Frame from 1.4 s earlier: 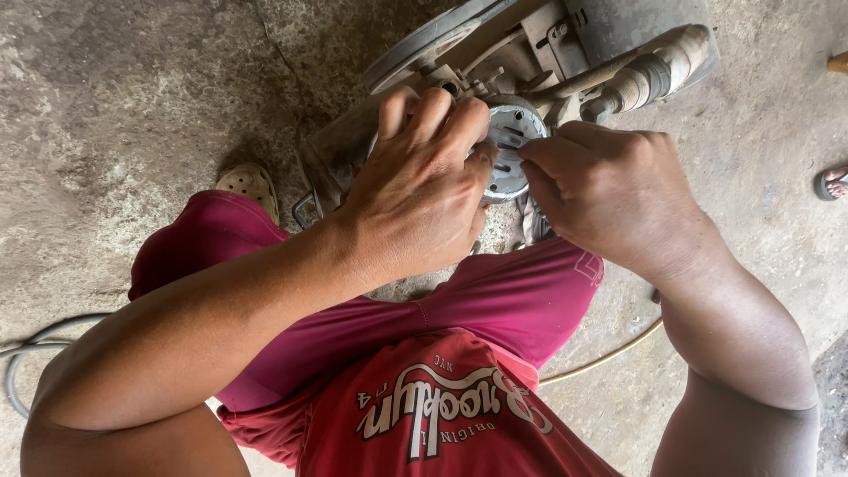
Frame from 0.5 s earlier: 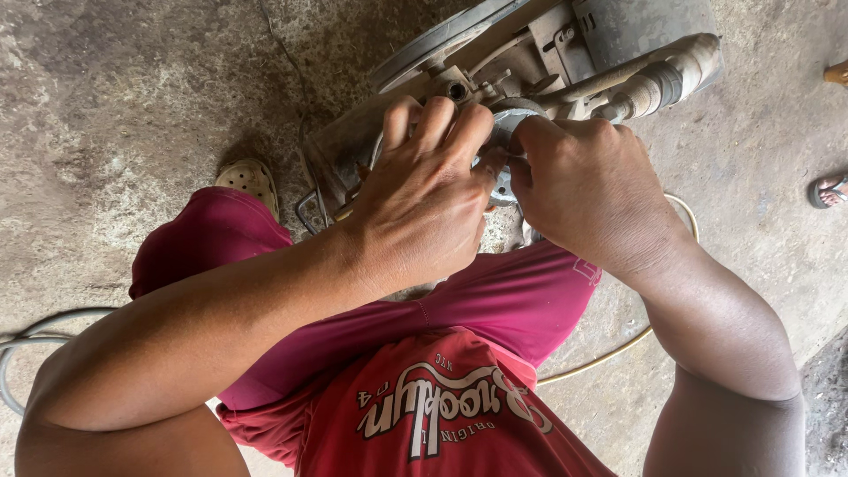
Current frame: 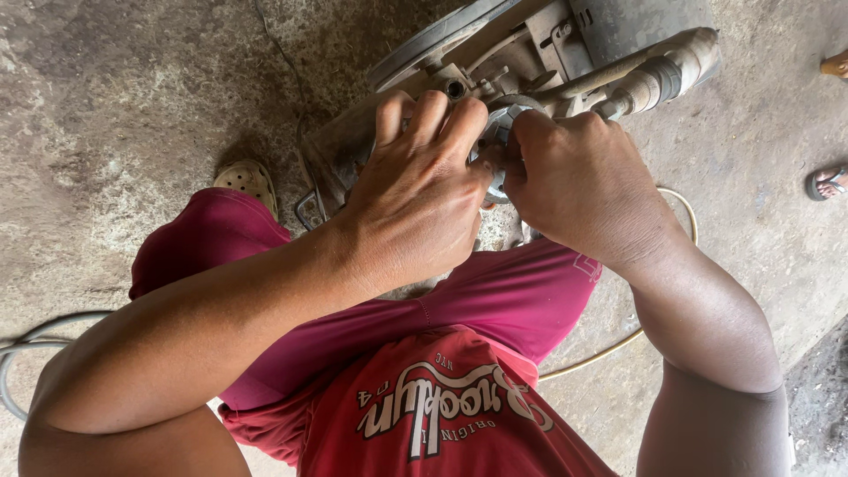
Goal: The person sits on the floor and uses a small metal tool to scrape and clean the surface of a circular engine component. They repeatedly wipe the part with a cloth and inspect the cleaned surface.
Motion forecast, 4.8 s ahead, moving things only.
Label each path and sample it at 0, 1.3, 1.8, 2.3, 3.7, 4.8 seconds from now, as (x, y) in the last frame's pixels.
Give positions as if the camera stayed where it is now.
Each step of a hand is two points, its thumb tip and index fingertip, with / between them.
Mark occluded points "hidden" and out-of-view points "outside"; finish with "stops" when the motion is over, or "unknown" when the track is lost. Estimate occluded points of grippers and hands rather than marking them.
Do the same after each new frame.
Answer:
left hand: (464, 204)/(455, 201) (499, 160)/(480, 157) (505, 164)/(487, 161) (504, 170)/(484, 169) (501, 159)/(489, 154) (514, 162)/(511, 163)
right hand: (506, 153)/(531, 159) (528, 136)/(548, 135) (536, 135)/(552, 136) (536, 126)/(556, 132) (590, 126)/(594, 148) (526, 194)/(523, 198)

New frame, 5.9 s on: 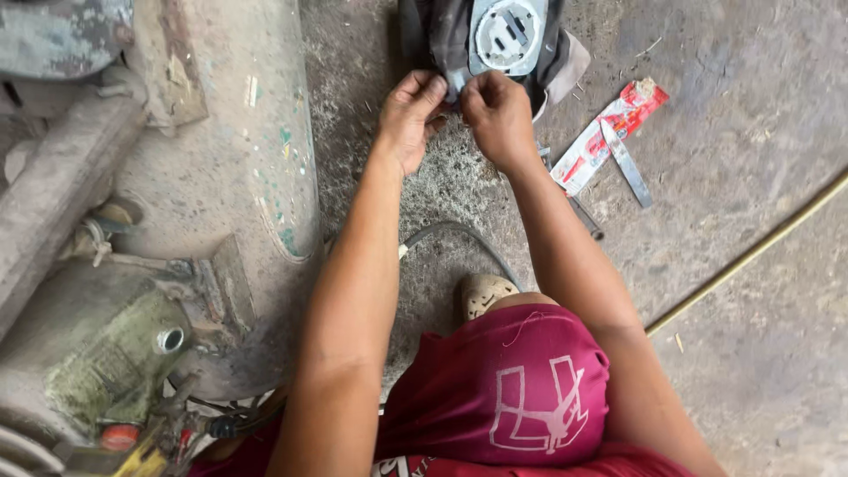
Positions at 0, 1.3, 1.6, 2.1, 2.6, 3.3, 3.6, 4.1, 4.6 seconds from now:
thin shiny metal strip: (456, 83) (300, 313) (264, 349) (180, 410) (176, 399) (141, 409) (83, 335) (109, 308) (148, 278)
left hand: (447, 66)/(446, 68) (249, 339)/(228, 297) (219, 382)/(161, 377) (160, 437)/outside (156, 438)/(35, 471) (102, 383)/outside (37, 386)/outside (134, 329)/(137, 309) (171, 319)/(155, 295)
right hand: (454, 70)/(455, 81) (353, 290)/(327, 270) (317, 304)/(310, 307) (245, 383)/(224, 355) (266, 337)/(201, 331) (182, 398)/(142, 422) (119, 327)/(86, 342) (133, 310)/(95, 324) (68, 338)/(29, 364)

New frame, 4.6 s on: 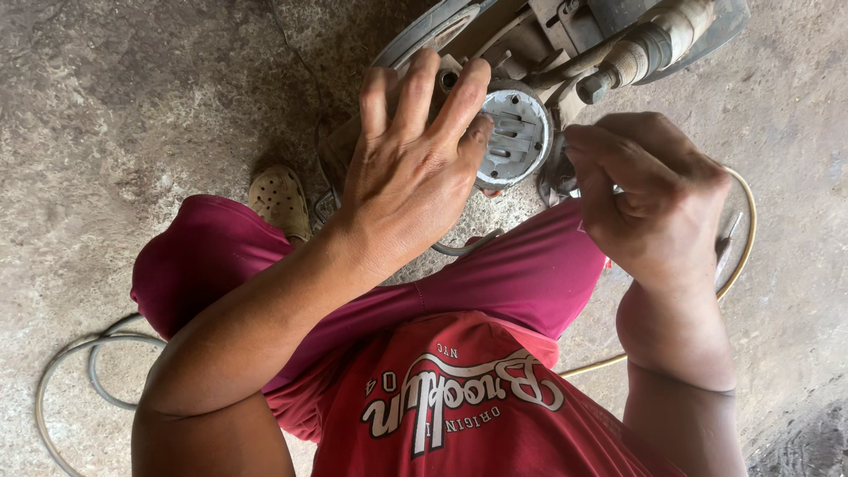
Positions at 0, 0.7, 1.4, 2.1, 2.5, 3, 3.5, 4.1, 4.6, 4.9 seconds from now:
thin shiny metal strip: (507, 127) (502, 125) (499, 132) hidden hidden hidden hidden hidden (424, 113) (428, 104)
left hand: (473, 151)/(470, 131) (470, 140)/(473, 140) (476, 119)/(462, 129) (478, 111)/(456, 132) (477, 143)/(464, 146) (457, 147)/(451, 146) (448, 143)/(436, 145) (440, 129)/(428, 142) (376, 120)/(388, 126) (406, 109)/(405, 114)
right hand: (582, 138)/(575, 132) (541, 161)/(517, 128) (524, 154)/(511, 136) (508, 144)/(514, 134) (514, 148)/(523, 141) (507, 152)/(498, 134) (502, 155)/(491, 151) (499, 163)/(488, 150) (526, 158)/(502, 121) (494, 133)/(496, 108)

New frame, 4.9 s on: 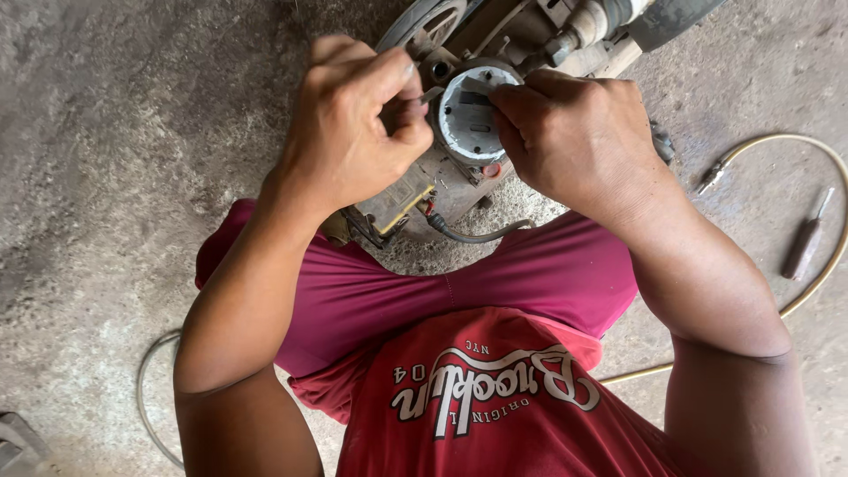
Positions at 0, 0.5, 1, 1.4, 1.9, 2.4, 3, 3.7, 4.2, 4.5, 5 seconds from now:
flat dark metal reed strip: (477, 99) (495, 94) (504, 95) (502, 95) hidden hidden (529, 91) (528, 94) (526, 97) stops
thin shiny metal strip: (428, 97) (443, 91) (454, 84) (466, 78) (482, 59) (487, 48) (499, 36) (511, 50) (527, 111) (511, 102) (475, 43)
left hand: (409, 104)/(406, 107) (427, 105)/(415, 106) (435, 101)/(426, 102) (448, 87)/(446, 89) (455, 94)/(470, 103) (466, 84)/(471, 89) (477, 76)/(488, 77) (493, 99)/(503, 84) (517, 108)/(499, 107) (500, 96)/(481, 98) (456, 61)/(467, 68)
right hand: (496, 117)/(495, 92) (520, 119)/(505, 95) (545, 117)/(524, 98) (540, 112)/(521, 93) (522, 86)/(548, 96) (524, 92)/(547, 88) (548, 90)/(546, 65) (559, 93)/(567, 115) (544, 117)/(555, 96) (518, 113)/(521, 91) (548, 102)/(543, 95)

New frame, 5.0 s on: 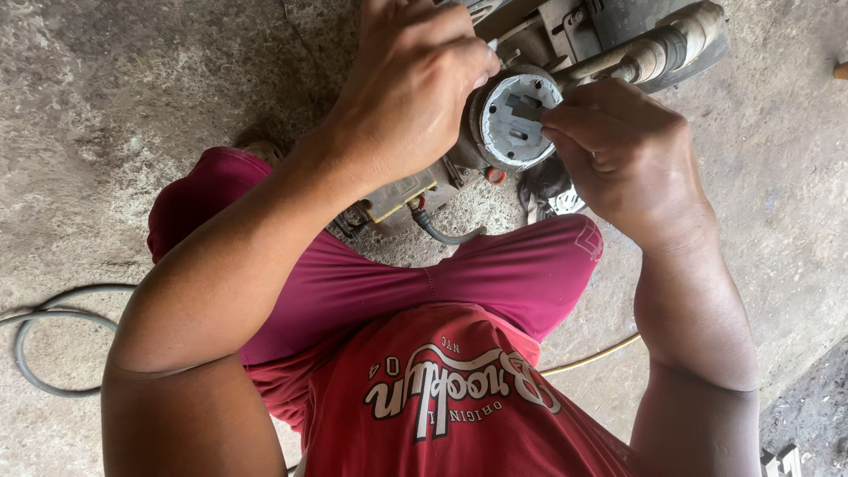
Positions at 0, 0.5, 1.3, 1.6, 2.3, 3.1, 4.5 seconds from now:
thin shiny metal strip: (492, 46) hidden hidden hidden (494, 111) (517, 129) (483, 159)
left hand: (469, 59)/(477, 68) (495, 101)/(479, 113) (487, 126)/(464, 130) (496, 116)/(475, 111) (487, 121)/(490, 82) (503, 130)/(501, 125) (449, 149)/(468, 157)
right hand: (551, 121)/(551, 114) (549, 121)/(535, 115) (572, 111)/(543, 113) (576, 135)/(554, 125) (508, 112)/(524, 108) (540, 138)/(539, 140) (514, 163)/(505, 172)

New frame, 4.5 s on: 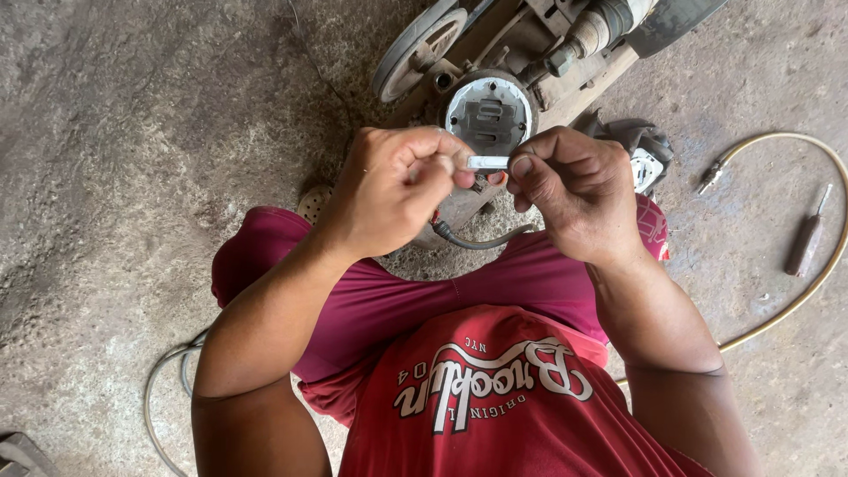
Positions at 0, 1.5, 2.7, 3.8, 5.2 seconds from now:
thin shiny metal strip: (488, 163) (486, 145) (481, 165) (527, 141) (517, 138)
left hand: (448, 162)/(470, 165) (452, 153)/(453, 149) (463, 164)/(452, 159) (464, 130)/(466, 124) (452, 137)/(459, 118)
right hand: (522, 160)/(517, 170) (515, 152)/(515, 150) (511, 166)/(511, 155) (552, 143)/(557, 133) (549, 139)/(537, 129)

